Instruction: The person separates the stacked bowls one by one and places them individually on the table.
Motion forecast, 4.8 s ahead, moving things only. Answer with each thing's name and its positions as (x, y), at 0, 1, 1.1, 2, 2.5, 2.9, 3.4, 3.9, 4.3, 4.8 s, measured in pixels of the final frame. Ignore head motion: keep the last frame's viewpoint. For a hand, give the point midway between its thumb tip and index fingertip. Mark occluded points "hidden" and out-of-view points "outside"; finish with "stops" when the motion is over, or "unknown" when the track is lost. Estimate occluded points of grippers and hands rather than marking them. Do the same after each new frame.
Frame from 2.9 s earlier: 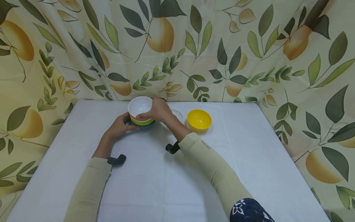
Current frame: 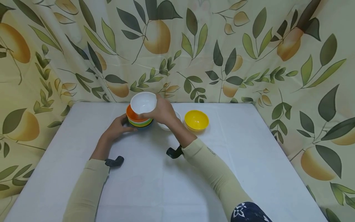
white bowl: (144, 104) (153, 105) (153, 105) (162, 104) (167, 105) (170, 104) (175, 103) (182, 106) (187, 106) (192, 105)
right hand: (153, 105) (161, 105) (162, 104) (169, 105) (175, 106) (178, 106) (184, 105) (189, 108) (196, 107) (200, 107)

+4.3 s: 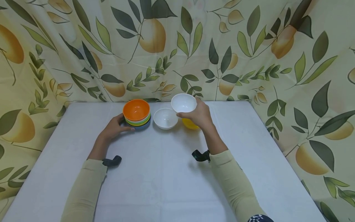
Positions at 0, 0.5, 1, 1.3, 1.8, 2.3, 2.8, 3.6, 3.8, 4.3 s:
white bowl: (184, 104) (189, 104) (196, 103) (200, 103) (207, 105) (212, 107) (217, 106) (221, 109) (222, 110) (222, 112)
right hand: (192, 105) (196, 106) (203, 105) (208, 106) (214, 107) (219, 108) (223, 108) (228, 111) (229, 113) (229, 115)

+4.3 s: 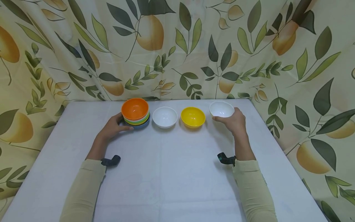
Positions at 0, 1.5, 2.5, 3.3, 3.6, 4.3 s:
white bowl: (222, 110) (220, 116) stops
right hand: (229, 113) (227, 121) (228, 122) (229, 111) (222, 109) (199, 103)

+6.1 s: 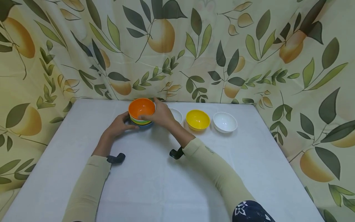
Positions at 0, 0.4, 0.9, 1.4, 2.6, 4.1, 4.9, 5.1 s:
orange bowl: (142, 109) (141, 110) (141, 109) (141, 109) (142, 108) (149, 123) (153, 131) (154, 133)
right hand: (154, 107) (150, 109) (149, 110) (150, 108) (150, 108) (157, 123) (159, 132) (160, 133)

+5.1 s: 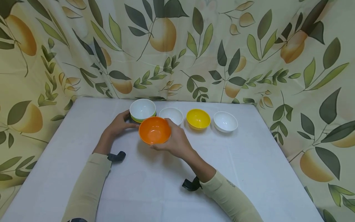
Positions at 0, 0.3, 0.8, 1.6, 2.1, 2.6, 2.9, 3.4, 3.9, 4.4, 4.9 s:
orange bowl: (155, 131) (156, 133) (156, 135) (155, 139) stops
right hand: (161, 132) (162, 133) (162, 136) (163, 138) (164, 138) (164, 138) (164, 138) (164, 138) (165, 135) (164, 126) (159, 112)

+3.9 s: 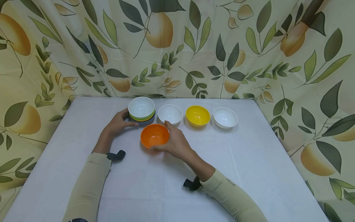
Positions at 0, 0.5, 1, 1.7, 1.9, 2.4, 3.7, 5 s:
right hand: (164, 133) (162, 124) (157, 110) (151, 101) (151, 101) (149, 106) (149, 108) (150, 105)

